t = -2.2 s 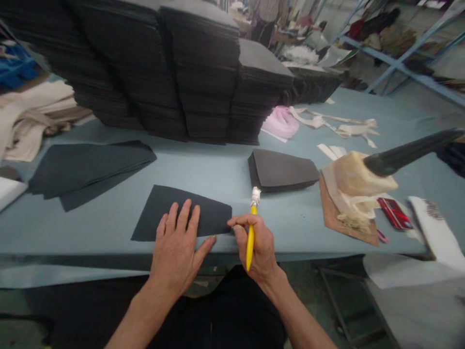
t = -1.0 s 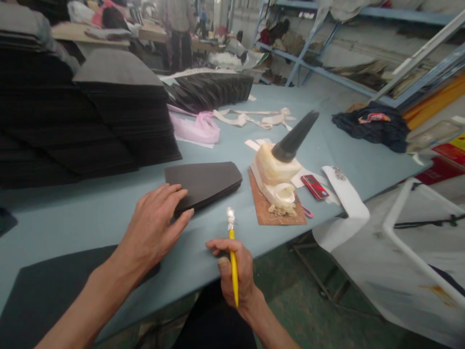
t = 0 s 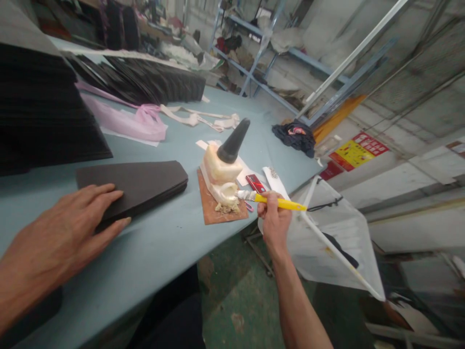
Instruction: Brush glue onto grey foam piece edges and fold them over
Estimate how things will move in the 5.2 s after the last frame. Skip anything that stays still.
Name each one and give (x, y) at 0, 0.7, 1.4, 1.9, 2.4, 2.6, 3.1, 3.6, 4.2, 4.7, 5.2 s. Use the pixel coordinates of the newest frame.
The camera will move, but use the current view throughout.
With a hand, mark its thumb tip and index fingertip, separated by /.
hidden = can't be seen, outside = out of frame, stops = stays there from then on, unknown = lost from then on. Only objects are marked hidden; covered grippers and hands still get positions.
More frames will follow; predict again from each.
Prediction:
yellow-handled glue brush: (270, 201) (245, 187) (258, 186) (260, 189) (259, 187) (261, 186) (254, 186) (270, 187) (190, 208) (169, 212) (165, 214)
left hand: (123, 220)/(120, 197) (123, 222)/(120, 197) (122, 222)/(118, 198) (121, 222)/(117, 198) (121, 221)/(119, 197) (122, 221)/(119, 197) (123, 222)/(121, 197) (123, 223)/(125, 198) (100, 203)/(122, 199) (92, 194)/(118, 199) (90, 196)/(120, 200)
right hand: (270, 190)/(262, 198) (238, 180)/(241, 198) (251, 177)/(247, 190) (258, 178)/(252, 190) (256, 177)/(252, 191) (256, 176)/(251, 188) (250, 176)/(248, 191) (262, 176)/(260, 190) (189, 193)/(187, 205) (165, 198)/(167, 210) (162, 200)/(163, 211)

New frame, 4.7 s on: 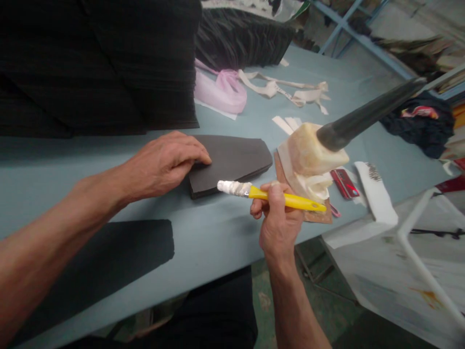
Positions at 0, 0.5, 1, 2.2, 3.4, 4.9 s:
yellow-handled glue brush: (270, 196) (266, 197) (255, 201) (234, 207) (281, 190) (302, 147)
left hand: (195, 159)/(208, 167) (193, 160)/(209, 169) (190, 163)/(209, 168) (190, 165)/(210, 168) (194, 163)/(205, 165) (204, 170)/(207, 168)
right hand: (272, 180)/(262, 192) (267, 181)/(259, 192) (251, 183)/(245, 198) (231, 190)/(224, 205) (281, 173)/(272, 186) (299, 127)/(288, 144)

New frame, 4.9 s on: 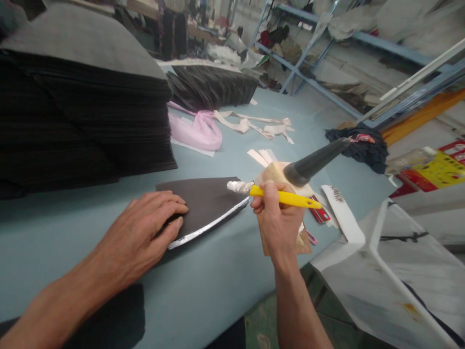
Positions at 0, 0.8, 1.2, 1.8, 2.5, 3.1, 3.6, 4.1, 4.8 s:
yellow-handled glue brush: (272, 195) (209, 152) (190, 152) (181, 153) (179, 155) (182, 153) (197, 152) (194, 152) (216, 153)
left hand: (182, 222)/(188, 215) (182, 219)/(190, 209) (184, 219)/(191, 206) (185, 220)/(192, 209) (185, 221)/(193, 208) (185, 221)/(192, 207) stops
right hand: (268, 180)/(261, 190) (195, 139)/(201, 156) (182, 135)/(185, 153) (169, 138)/(177, 156) (160, 139)/(173, 158) (163, 141)/(177, 160) (176, 142)/(190, 160) (175, 143)/(185, 159) (204, 146)/(207, 161)

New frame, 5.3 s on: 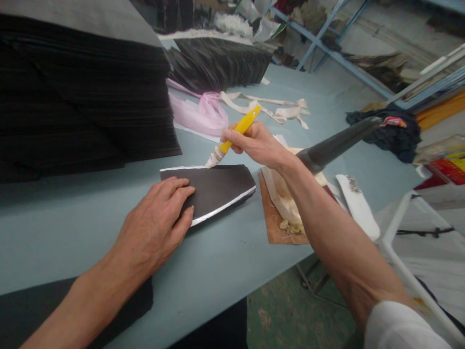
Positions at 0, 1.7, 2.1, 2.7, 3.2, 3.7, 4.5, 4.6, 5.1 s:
yellow-handled glue brush: (233, 137) hidden (270, 138) (270, 143) (273, 145) (314, 179) (324, 251) (322, 259) (303, 270)
left hand: (191, 206)/(194, 190) (191, 206)/(194, 191) (191, 206)/(194, 191) (191, 206)/(193, 191) (191, 206)/(192, 190) (197, 223)/(191, 193) (191, 230)/(191, 191) (190, 229)/(190, 192) (186, 223)/(197, 194)

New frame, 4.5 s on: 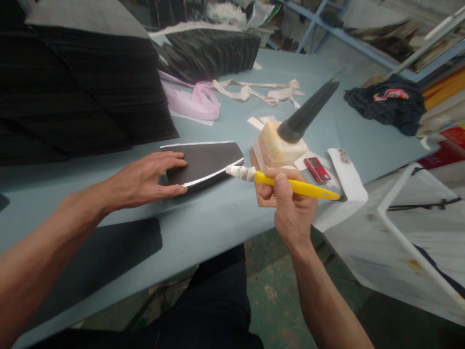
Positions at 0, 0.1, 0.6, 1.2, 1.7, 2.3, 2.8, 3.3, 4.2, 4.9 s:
yellow-handled glue brush: (280, 183) (279, 189) (271, 207) (275, 218) (277, 230) (274, 235) (253, 253) (238, 267) (150, 298) (192, 240)
tapered grey foam piece: (202, 161) (202, 161) (203, 161) (203, 159) (195, 155) (143, 158) (58, 238) (62, 280) (77, 287) (82, 286)
left hand: (187, 190)/(187, 166) (186, 189)/(187, 166) (183, 186)/(192, 168) (176, 176)/(182, 163) (174, 159)/(171, 156) (117, 167)/(102, 158) (22, 262)/(4, 255) (14, 306)/(11, 303) (14, 325)/(23, 321) (21, 324)/(26, 318)
right hand: (277, 174)/(264, 177) (277, 181)/(264, 183) (260, 202)/(254, 199) (263, 213)/(257, 210) (265, 224)/(258, 222) (263, 229)/(256, 226) (241, 241)/(233, 240) (225, 258)/(217, 251) (126, 305)/(131, 296) (172, 248)/(176, 247)

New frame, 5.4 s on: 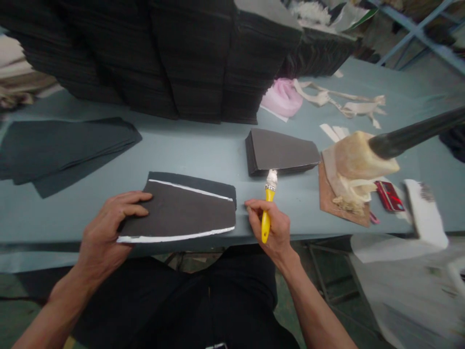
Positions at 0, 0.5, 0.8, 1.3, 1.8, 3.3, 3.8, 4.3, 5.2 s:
tapered grey foam piece: (180, 212) (184, 211) (185, 210) (187, 207) stops

